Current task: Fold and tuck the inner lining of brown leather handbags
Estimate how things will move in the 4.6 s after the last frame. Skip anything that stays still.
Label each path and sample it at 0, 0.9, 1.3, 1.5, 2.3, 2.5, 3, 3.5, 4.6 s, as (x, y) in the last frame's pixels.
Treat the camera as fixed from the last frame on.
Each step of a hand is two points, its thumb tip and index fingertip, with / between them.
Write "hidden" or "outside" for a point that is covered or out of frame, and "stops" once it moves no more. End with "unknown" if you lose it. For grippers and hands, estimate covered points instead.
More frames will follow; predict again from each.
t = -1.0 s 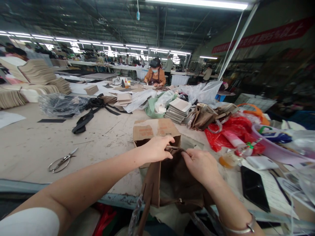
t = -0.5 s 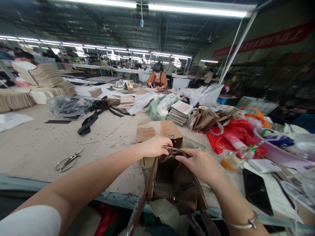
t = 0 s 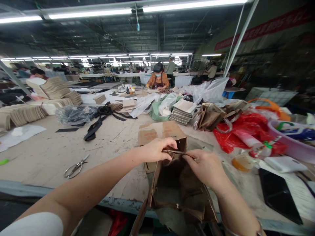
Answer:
left hand: (171, 160)/(176, 150) (177, 154)/(178, 156) (175, 152)/(177, 155) (175, 152)/(177, 155) (175, 152)/(183, 139) (175, 151)/(181, 138) (177, 157)/(178, 135) (175, 151)/(177, 134) (170, 151)/(176, 134)
right hand: (187, 155)/(186, 161) (187, 155)/(189, 163) (187, 155)/(188, 163) (187, 154)/(189, 163) (188, 154)/(188, 161) (183, 159)/(183, 154) stops

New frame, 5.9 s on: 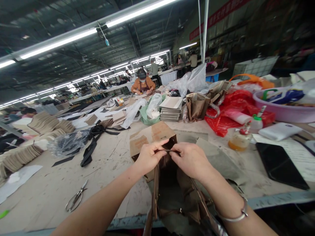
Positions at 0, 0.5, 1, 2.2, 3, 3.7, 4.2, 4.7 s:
brown leather handbag: (177, 193) (180, 194) (177, 194) (177, 194) (169, 198) (166, 198) (168, 197) (170, 196)
left hand: (166, 153)/(168, 141) (166, 154)/(170, 143) (166, 155)/(166, 139) outside outside outside/(138, 233) outside/(142, 235) outside
right hand: (173, 152)/(172, 154) (174, 153)/(171, 155) (170, 154)/(169, 154) (163, 154)/(168, 157) (156, 155)/(159, 153) (156, 152)/(156, 154) (155, 152)/(158, 155) (161, 146)/(160, 145)

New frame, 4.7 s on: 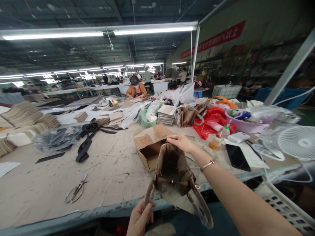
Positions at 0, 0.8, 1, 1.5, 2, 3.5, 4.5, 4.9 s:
brown leather handbag: (174, 173) (174, 174) (174, 173) (177, 172) (178, 172) (175, 167) (188, 178) (190, 178)
left hand: (151, 203)/(154, 206) (152, 203)/(155, 206) (153, 202)/(156, 206) (156, 203)/(158, 206) (157, 202)/(159, 206) (163, 186)/(163, 185) (152, 196)/(153, 186) (155, 189)/(158, 181)
right hand: (167, 140)/(165, 139) (174, 142)/(178, 149) (173, 142)/(179, 151) (177, 143)/(177, 149) (174, 141)/(177, 149) (198, 216)/(188, 204) (225, 182)/(214, 179) (226, 187)/(217, 185)

